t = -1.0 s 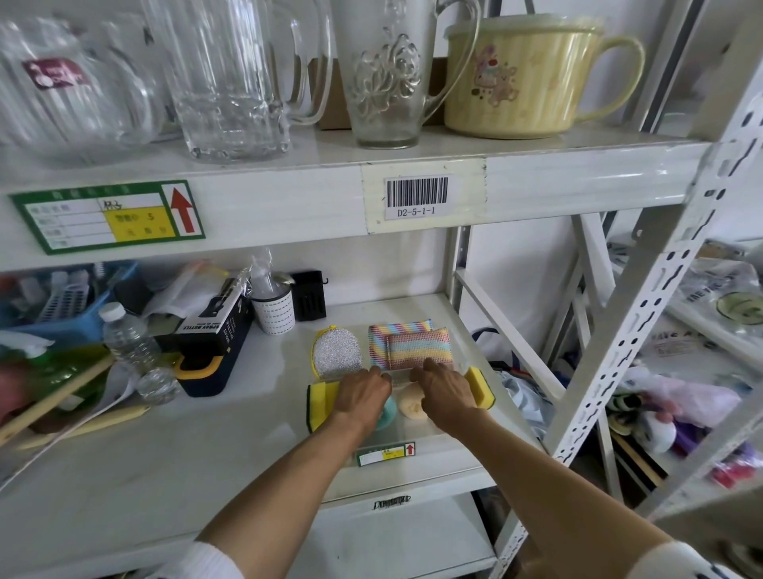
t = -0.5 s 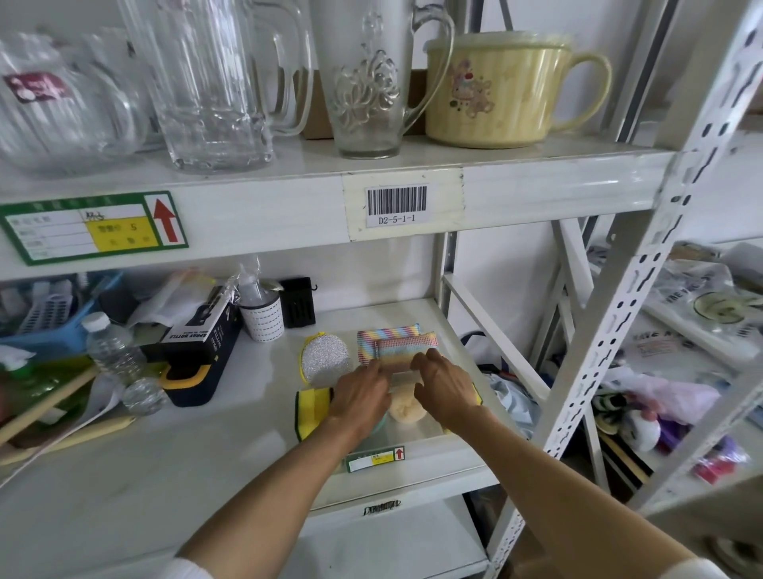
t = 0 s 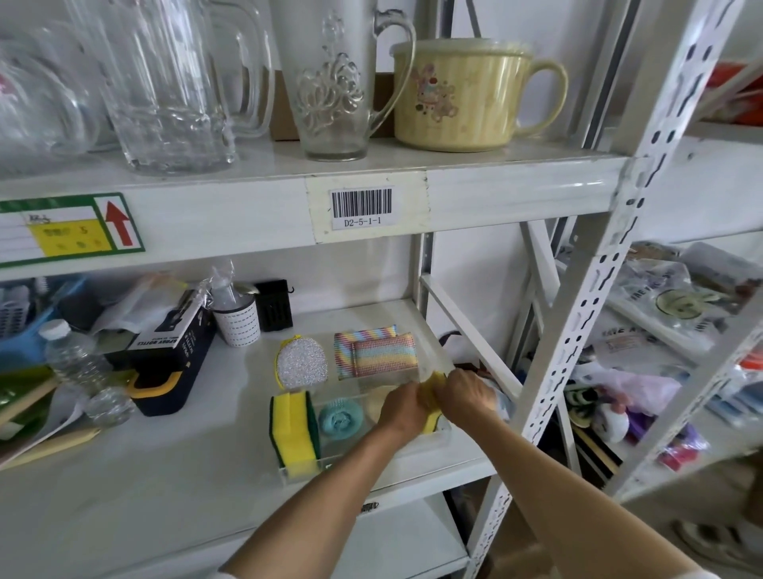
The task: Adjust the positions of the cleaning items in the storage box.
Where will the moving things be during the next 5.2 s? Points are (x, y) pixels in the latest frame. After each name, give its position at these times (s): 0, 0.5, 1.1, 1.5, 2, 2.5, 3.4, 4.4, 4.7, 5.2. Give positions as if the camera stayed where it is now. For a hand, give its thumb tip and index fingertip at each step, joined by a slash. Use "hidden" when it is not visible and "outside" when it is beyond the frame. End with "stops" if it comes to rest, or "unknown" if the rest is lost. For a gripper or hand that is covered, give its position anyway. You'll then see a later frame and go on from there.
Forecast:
rainbow striped scouring pads: (376, 353) (376, 353) (376, 353) (376, 353) (376, 353) (376, 353) (359, 347) (378, 347) stops
left hand: (431, 395)/(429, 400) (427, 398)/(428, 409) (424, 404)/(425, 396) (387, 374)/(392, 361) (283, 353)/(265, 342) (275, 367)/(283, 356) (327, 345)/(329, 323) (357, 346)/(355, 331) (355, 345)/(353, 328) (343, 335)/(345, 323)
right hand: (447, 385)/(453, 382) (438, 384)/(445, 382) (434, 386)/(441, 386) (403, 361)/(409, 346) (320, 354)/(321, 331) (319, 355)/(326, 348) (398, 327)/(399, 314) (400, 329)/(396, 319) (400, 329)/(395, 320) (412, 334)/(411, 323)

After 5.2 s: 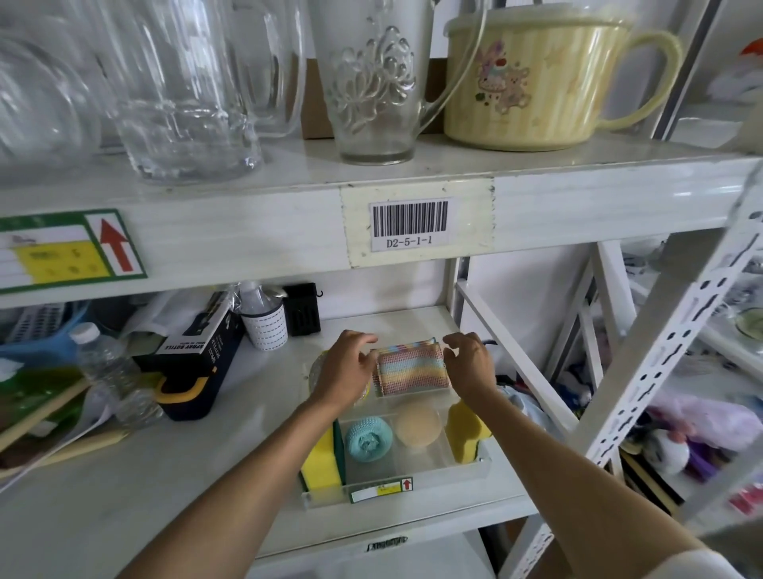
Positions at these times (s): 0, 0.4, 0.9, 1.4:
left hand: (373, 350)/(376, 337) (294, 398)/(294, 388) (289, 416)/(297, 449) (278, 421)/(286, 455)
right hand: (449, 351)/(447, 338) (485, 386)/(489, 396) (474, 391)/(481, 403) (463, 388)/(467, 404)

